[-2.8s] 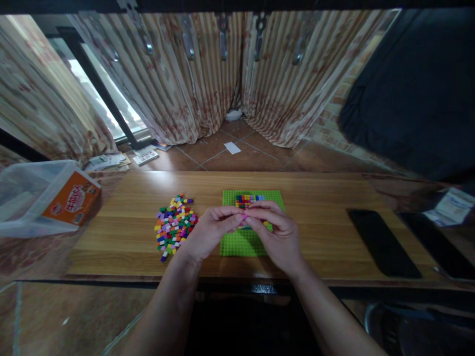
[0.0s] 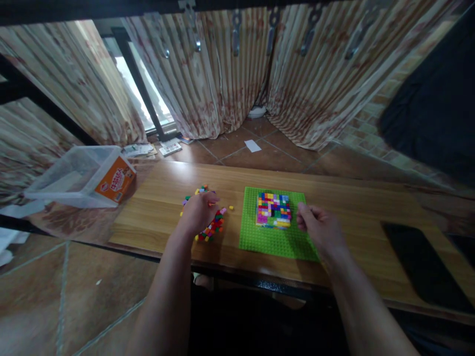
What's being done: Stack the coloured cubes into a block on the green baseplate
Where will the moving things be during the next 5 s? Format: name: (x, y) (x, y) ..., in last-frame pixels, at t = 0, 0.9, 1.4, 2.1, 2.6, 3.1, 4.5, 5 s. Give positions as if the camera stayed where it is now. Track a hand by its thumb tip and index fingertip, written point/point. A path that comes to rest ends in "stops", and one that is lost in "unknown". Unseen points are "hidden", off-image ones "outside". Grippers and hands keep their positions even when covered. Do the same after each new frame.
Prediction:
pink cube: (299, 208) (292, 206) (264, 214) (265, 212) (266, 213) (264, 212) hidden hidden
yellow cube: (231, 208) (261, 216) hidden hidden hidden hidden hidden hidden
left hand: (219, 206)/(222, 204) (261, 216)/(267, 218) (261, 218)/(268, 205) (253, 214)/(262, 204) (250, 213)/(259, 206) (229, 203)/(234, 195) (202, 195)/(206, 190) (207, 195)/(211, 190)
right hand: (296, 203)/(296, 218) (293, 205)/(289, 214) (265, 217)/(259, 217) (268, 216)/(263, 216) (267, 216)/(264, 217) (266, 211)/(268, 213) (220, 233)/(222, 234) (231, 232)/(229, 236)

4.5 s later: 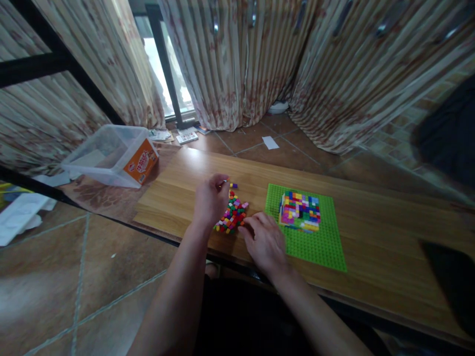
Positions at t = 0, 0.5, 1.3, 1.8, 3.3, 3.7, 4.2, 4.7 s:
yellow cube: (240, 227) (251, 227) (291, 214) stops
yellow cube: hidden hidden hidden hidden hidden (228, 231) (228, 231) (270, 223)
left hand: (228, 184)/(231, 180) (232, 185)/(236, 181) (261, 203)/(268, 207) (260, 203)/(266, 205) (223, 174)/(223, 170) (219, 175)/(219, 170) (214, 174)/(215, 170) (224, 176)/(224, 172)
right hand: (241, 226)/(242, 226) (254, 226)/(252, 230) (291, 215)/(291, 218) (303, 214)/(300, 215) (280, 219)/(276, 222) (234, 236)/(233, 235) (233, 231)/(234, 235) (274, 226)/(267, 227)

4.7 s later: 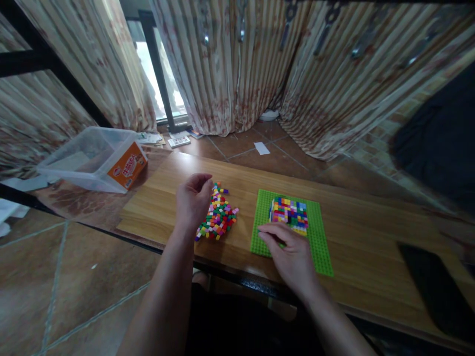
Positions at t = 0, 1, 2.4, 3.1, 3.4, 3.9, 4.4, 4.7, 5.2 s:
yellow cube: (259, 229) (286, 225) (287, 221) hidden hidden hidden hidden hidden hidden
red cube: hidden hidden hidden hidden hidden (225, 229) (228, 233) (233, 230) (237, 229)
left hand: (214, 182)/(214, 178) (220, 183)/(219, 179) (220, 184)/(220, 180) (216, 184)/(218, 181) (215, 184)/(217, 180) (216, 184)/(218, 181) (218, 185)/(220, 182) (222, 186)/(223, 184) (225, 187)/(227, 186)
right hand: (263, 233)/(257, 233) (289, 225)/(287, 222) (291, 217)/(290, 222) (233, 235)/(229, 234) (228, 232)/(222, 226) (226, 231)/(222, 230) (232, 235)/(227, 239) (237, 235)/(231, 239) (243, 235)/(233, 232)

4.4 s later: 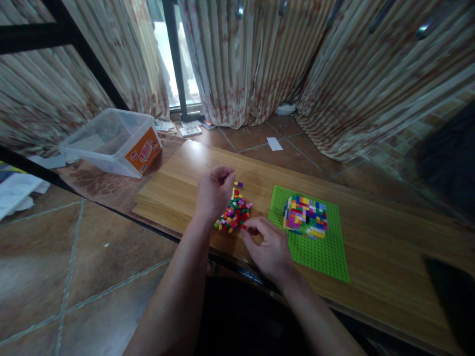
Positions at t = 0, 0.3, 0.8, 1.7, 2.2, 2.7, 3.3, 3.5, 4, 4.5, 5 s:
red cube: (243, 226) (249, 224) (254, 224) (295, 221) stops
orange cube: hidden hidden hidden hidden hidden hidden hidden hidden hidden (231, 229) (265, 224)
right hand: (246, 229)/(242, 232) (252, 229)/(247, 232) (259, 230)/(249, 226) (298, 222)/(294, 220) (292, 222)/(291, 221) (293, 221)/(291, 224) (316, 218)/(312, 216) (295, 224)/(289, 222) (235, 235)/(229, 231) (234, 233)/(231, 235) (270, 230)/(262, 226)

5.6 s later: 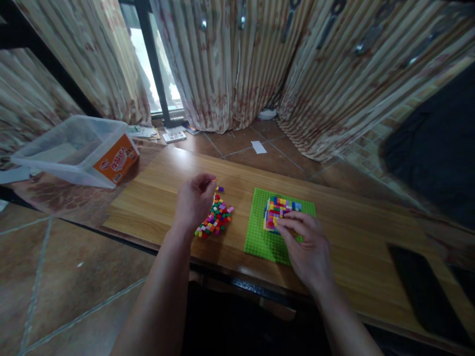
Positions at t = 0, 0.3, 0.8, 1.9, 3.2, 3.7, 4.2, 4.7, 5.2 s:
left hand: (217, 184)/(218, 183) (215, 183)/(218, 182) (215, 184)/(218, 182) (212, 184)/(214, 183) (215, 191)/(220, 191) (217, 195)/(222, 195) (214, 221)/(221, 222) (216, 217)/(222, 221) (217, 216)/(222, 220)
right hand: (279, 226)/(275, 225) (277, 225)/(274, 224) (276, 224)/(274, 226) (231, 234)/(223, 231) (233, 228)/(230, 230) (235, 226)/(230, 229) (234, 230)/(231, 234) (286, 224)/(280, 223) (280, 225)/(276, 227)

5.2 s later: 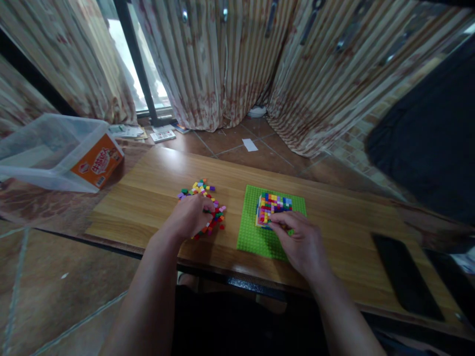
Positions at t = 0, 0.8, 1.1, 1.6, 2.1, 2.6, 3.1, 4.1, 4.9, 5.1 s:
red cube: hidden hidden (226, 210) (261, 223) (265, 220) (269, 220) (276, 221) (269, 218) stops
left hand: (209, 216)/(214, 220) (221, 210)/(215, 220) (224, 212)/(227, 216) (264, 225)/(262, 226) (266, 223)/(265, 223) (274, 226)/(271, 227) (259, 208)/(257, 209) (259, 214)/(259, 217) stops
right hand: (272, 221)/(267, 224) (271, 221)/(267, 225) (271, 221)/(267, 224) (263, 229)/(255, 217) (266, 224)/(260, 216) (271, 227)/(264, 220) (282, 221)/(278, 221) (274, 217)/(272, 220) stops

